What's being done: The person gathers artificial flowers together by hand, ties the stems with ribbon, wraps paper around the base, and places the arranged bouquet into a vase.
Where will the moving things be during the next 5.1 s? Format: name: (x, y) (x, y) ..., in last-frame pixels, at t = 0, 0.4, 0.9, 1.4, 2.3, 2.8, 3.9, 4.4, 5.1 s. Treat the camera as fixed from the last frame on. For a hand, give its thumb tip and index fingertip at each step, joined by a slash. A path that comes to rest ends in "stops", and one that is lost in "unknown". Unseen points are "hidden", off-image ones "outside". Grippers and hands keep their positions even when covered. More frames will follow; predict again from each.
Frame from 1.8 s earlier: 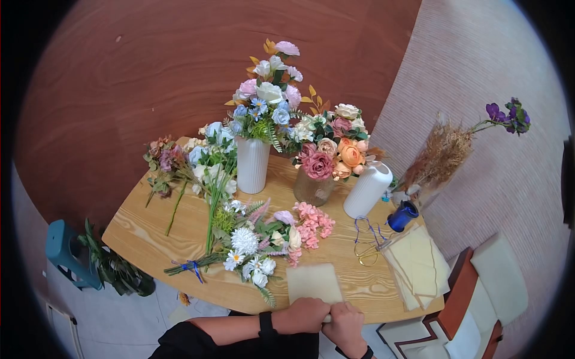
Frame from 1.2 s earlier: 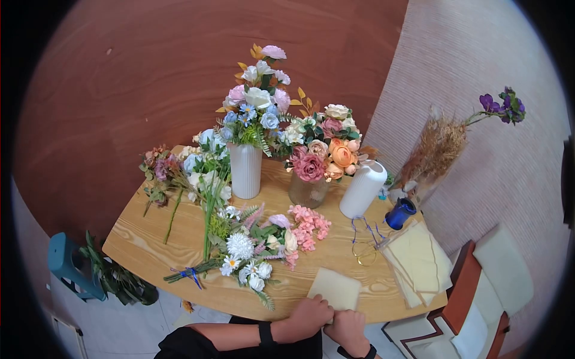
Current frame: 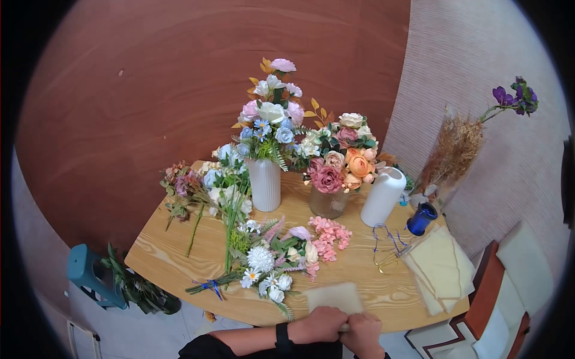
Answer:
cream wrapping paper sheet: (334, 303) (332, 302) (337, 303) (346, 304) (342, 305) (349, 304) (351, 309) stops
left hand: (336, 330)/(339, 325) (335, 330)/(337, 325) (339, 328)/(338, 323) (338, 329)/(338, 323) (338, 328)/(337, 323) (340, 325)/(343, 319) stops
right hand: (343, 327)/(350, 326) (342, 325)/(348, 324) (344, 325)/(350, 324) (342, 327)/(349, 325) (345, 325)/(351, 325) (345, 324)/(351, 322) (347, 325)/(355, 324) (347, 326)/(355, 323) (352, 315)/(359, 315)

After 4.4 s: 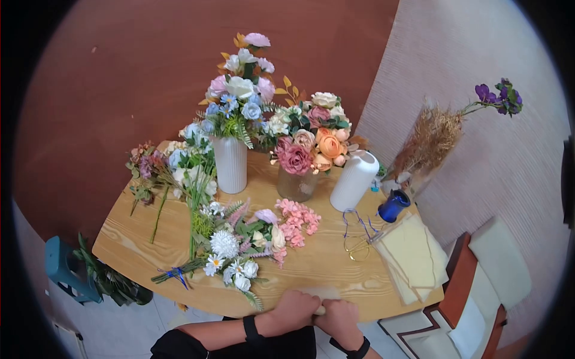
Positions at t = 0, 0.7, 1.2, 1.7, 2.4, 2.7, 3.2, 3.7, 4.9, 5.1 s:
cream wrapping paper sheet: (321, 304) (320, 301) (320, 309) (322, 313) (321, 313) (320, 309) (317, 309) (317, 308) (322, 322) (332, 320)
left hand: (318, 318)/(310, 307) (316, 315)/(308, 307) (308, 313)/(307, 310) (306, 307)/(307, 305) (306, 309)/(305, 307) (304, 310)/(305, 307) (300, 311)/(302, 309) (304, 307)/(303, 306) (307, 314)/(320, 311) (313, 316)/(325, 312)
right hand: (319, 316)/(327, 313) (324, 304)/(331, 304) (326, 316)/(329, 315) (330, 323)/(330, 319) (322, 320)/(323, 316) (332, 313)/(334, 311) (321, 311)/(323, 306) (313, 314)/(317, 309) (302, 323)/(304, 313) (304, 320)/(304, 309)

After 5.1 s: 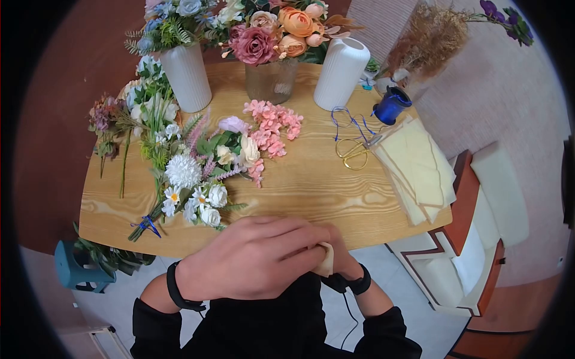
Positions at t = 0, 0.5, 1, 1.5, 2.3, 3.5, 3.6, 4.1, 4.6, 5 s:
cream wrapping paper sheet: (325, 259) (329, 251) (323, 260) (319, 255) (289, 296) (284, 276) (286, 281) (282, 271) (285, 278) (279, 264)
left hand: (295, 259)/(311, 255) (311, 254)/(333, 242) (304, 259)/(325, 251) (310, 266)/(316, 256) (275, 304)/(275, 297) (279, 286)/(284, 284) (277, 289)/(280, 288) (274, 277)/(278, 275) (280, 284)/(277, 282) (280, 275)/(280, 272)
right hand: (292, 257)/(289, 242) (296, 249)/(294, 229) (300, 251)/(300, 239) (300, 246)/(308, 236) (297, 313)/(296, 302) (272, 289)/(273, 275) (273, 293)/(274, 283) (268, 284)/(272, 274) (272, 287)/(271, 273) (268, 281)/(269, 265)

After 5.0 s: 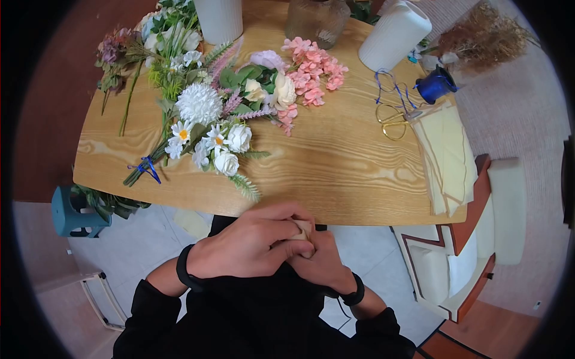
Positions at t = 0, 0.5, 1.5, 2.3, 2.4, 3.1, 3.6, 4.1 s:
cream wrapping paper sheet: (303, 233) (353, 215) (333, 219) (311, 239) (319, 241) (295, 243) (284, 244) (285, 247)
left hand: (306, 249)/(306, 246) (337, 225)/(337, 221) (323, 236)/(311, 229) (296, 246)/(295, 233) (291, 256)/(293, 246) (280, 257)/(282, 251) (280, 236)/(291, 222) (272, 249)/(276, 241)
right hand: (283, 250)/(287, 231) (306, 201)/(314, 185) (301, 226)/(310, 201) (315, 243)/(314, 232) (316, 248)/(316, 239) (282, 267)/(285, 261) (280, 240)/(280, 221) (292, 251)/(291, 240)

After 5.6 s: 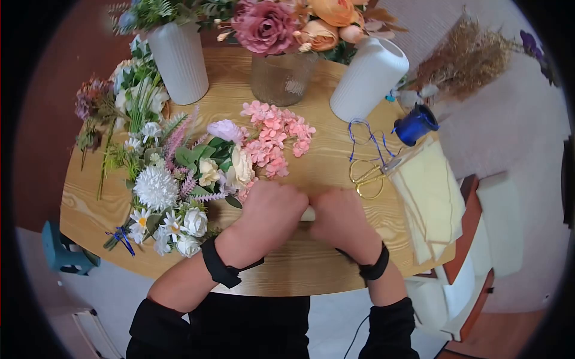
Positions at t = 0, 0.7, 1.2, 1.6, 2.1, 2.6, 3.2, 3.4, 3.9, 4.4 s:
cream wrapping paper sheet: (308, 214) (307, 207) (356, 204) (360, 229) (341, 193) (370, 182) (332, 319) (274, 302) (285, 283) (277, 279)
left hand: (289, 214)/(292, 205) (290, 214)/(289, 206) (329, 206)/(333, 183) (335, 217)/(348, 211) (332, 210)/(321, 202) (322, 224)/(316, 214) (109, 228)/(109, 214) (131, 239)/(128, 230) (69, 319)/(79, 270) outside
right hand: (316, 220)/(316, 212) (304, 208)/(308, 201) (325, 205)/(335, 201) (315, 217)/(331, 211) (322, 190)/(328, 179) (372, 214)/(373, 205) (279, 306)/(299, 317) (237, 293)/(252, 302) (265, 278)/(280, 291) (270, 277)/(274, 271)

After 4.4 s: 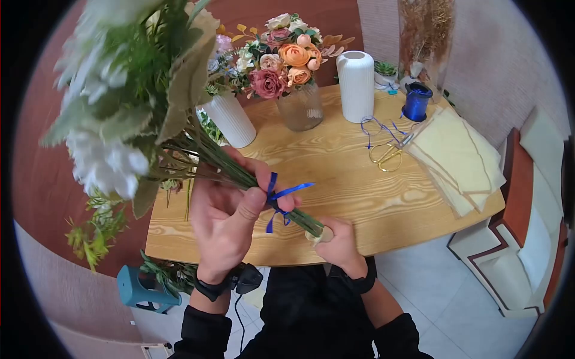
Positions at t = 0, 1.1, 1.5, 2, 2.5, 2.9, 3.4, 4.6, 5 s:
mixed flower bouquet tied with blue ribbon: (144, 103) (251, 140) (288, 133) (329, 135) (348, 144) (334, 156) (341, 148) (322, 93) (314, 107)
left hand: (261, 191)/(242, 160) (291, 220)/(286, 197) (273, 207)/(276, 190) (281, 223)/(284, 209) (299, 231)/(306, 220) (306, 233)/(310, 218) (313, 217)/(324, 205) (312, 200)/(313, 175) (305, 203)/(310, 187)
right hand: (315, 236)/(316, 228) (314, 223)/(317, 215) (319, 222)/(321, 218) (315, 220)/(322, 212) (319, 229)/(321, 216) (313, 230)/(319, 215) (320, 227)/(318, 222) (306, 204)/(310, 192) (304, 210)/(310, 205)

